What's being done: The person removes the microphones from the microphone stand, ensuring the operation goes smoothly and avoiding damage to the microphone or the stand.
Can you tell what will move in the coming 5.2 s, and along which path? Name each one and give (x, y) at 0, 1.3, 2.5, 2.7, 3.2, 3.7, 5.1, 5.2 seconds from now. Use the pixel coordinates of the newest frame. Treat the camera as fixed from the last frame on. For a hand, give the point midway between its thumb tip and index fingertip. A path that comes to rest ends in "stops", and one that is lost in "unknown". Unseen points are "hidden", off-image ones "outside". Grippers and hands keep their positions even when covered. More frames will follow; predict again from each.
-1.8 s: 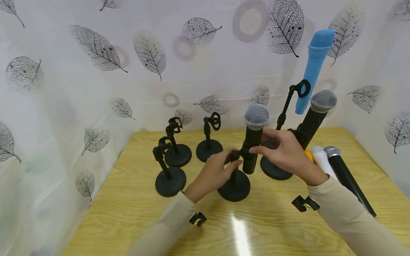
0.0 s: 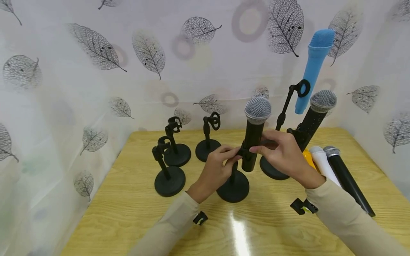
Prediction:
smooth black microphone with silver head: (254, 135) (256, 129) (255, 124) (256, 123) (256, 122) (257, 119) (287, 101) (288, 105)
left hand: (242, 153) (243, 153) (242, 152) (242, 152) (242, 152) (242, 153) (241, 157) (240, 161)
right hand: (250, 146) (252, 146) (251, 145) (252, 144) (251, 143) (251, 139) (277, 129) (279, 133)

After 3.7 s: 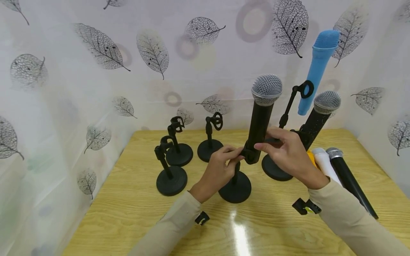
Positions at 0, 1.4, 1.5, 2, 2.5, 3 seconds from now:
smooth black microphone with silver head: (260, 119) (291, 102) (292, 106) (297, 127) (310, 151) (324, 176)
short black microphone stand with ring clip: (236, 176) (235, 176) (236, 176) (235, 176) (230, 177) (222, 174)
left hand: (244, 153) (244, 157) (243, 161) (242, 165) (236, 165) (227, 163)
right hand: (254, 140) (280, 130) (282, 133) (293, 148) (313, 165) (333, 187)

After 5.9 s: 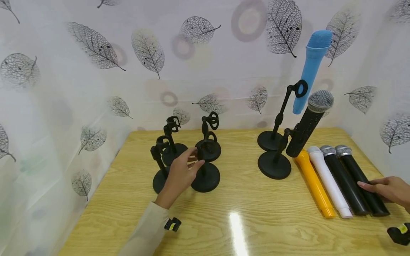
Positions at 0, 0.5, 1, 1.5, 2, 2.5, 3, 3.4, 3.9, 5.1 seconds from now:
speckled black microphone with silver head: (308, 123) (308, 123) (308, 123) (308, 123) (308, 123) (308, 123) (301, 131) (293, 137) (284, 143) (266, 149)
short black microphone stand with ring clip: (277, 155) (277, 155) (277, 155) (277, 155) (279, 156) (278, 157) (272, 163) (265, 169) (258, 173) (243, 178)
left hand: (202, 156) (211, 177) (250, 176) (273, 150) (286, 140) (288, 144) (281, 149) (273, 158) (265, 165) (252, 165)

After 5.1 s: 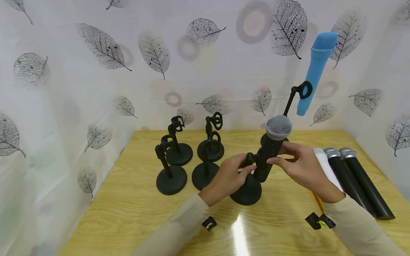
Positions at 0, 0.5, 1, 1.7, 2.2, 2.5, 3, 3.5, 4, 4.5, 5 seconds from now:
speckled black microphone with silver head: (270, 148) (269, 148) (271, 144) (274, 139) (273, 138) (275, 133) (274, 134) (277, 128) (280, 122) (284, 117) (286, 114)
right hand: (268, 154) (268, 155) (268, 153) (269, 151) (268, 156) (270, 151) (269, 155) (271, 151) (273, 149) (274, 144) (275, 141)

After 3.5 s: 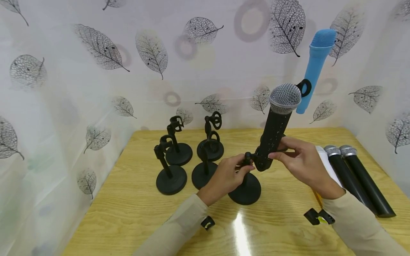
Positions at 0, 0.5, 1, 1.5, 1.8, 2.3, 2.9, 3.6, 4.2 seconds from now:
speckled black microphone with silver head: (275, 127) (278, 121) (283, 116) (285, 112) (285, 110) (310, 101) (301, 140) (304, 170) (307, 181)
short black microphone stand with ring clip: (246, 178) (246, 178) (245, 178) (246, 178) (246, 178) (246, 175) (248, 161) (247, 147) (244, 140)
right hand: (270, 151) (271, 148) (273, 143) (274, 140) (276, 137) (295, 134) (303, 155) (309, 181) (310, 194)

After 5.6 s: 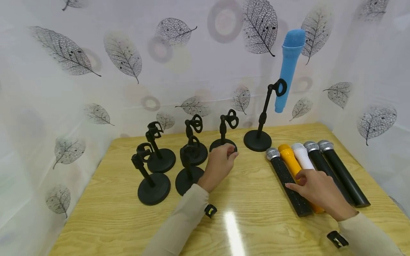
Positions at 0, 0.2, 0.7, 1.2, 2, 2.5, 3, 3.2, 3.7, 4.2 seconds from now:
blue microphone: (288, 70) (288, 70) (288, 70) (288, 70) (288, 71) (284, 75) (284, 80) (283, 83) (275, 91) (260, 102)
tall black microphone stand with ring clip: (263, 117) (263, 117) (263, 117) (262, 117) (261, 121) (258, 124) (257, 128) (257, 131) (253, 139) (246, 147)
left hand: (238, 149) (250, 142) (259, 120) (265, 114) (264, 118) (261, 122) (261, 128) (260, 131) (258, 140) (251, 148)
right hand: (292, 184) (288, 183) (280, 182) (278, 185) (280, 184) (280, 182) (280, 182) (279, 183) (278, 182) (275, 181)

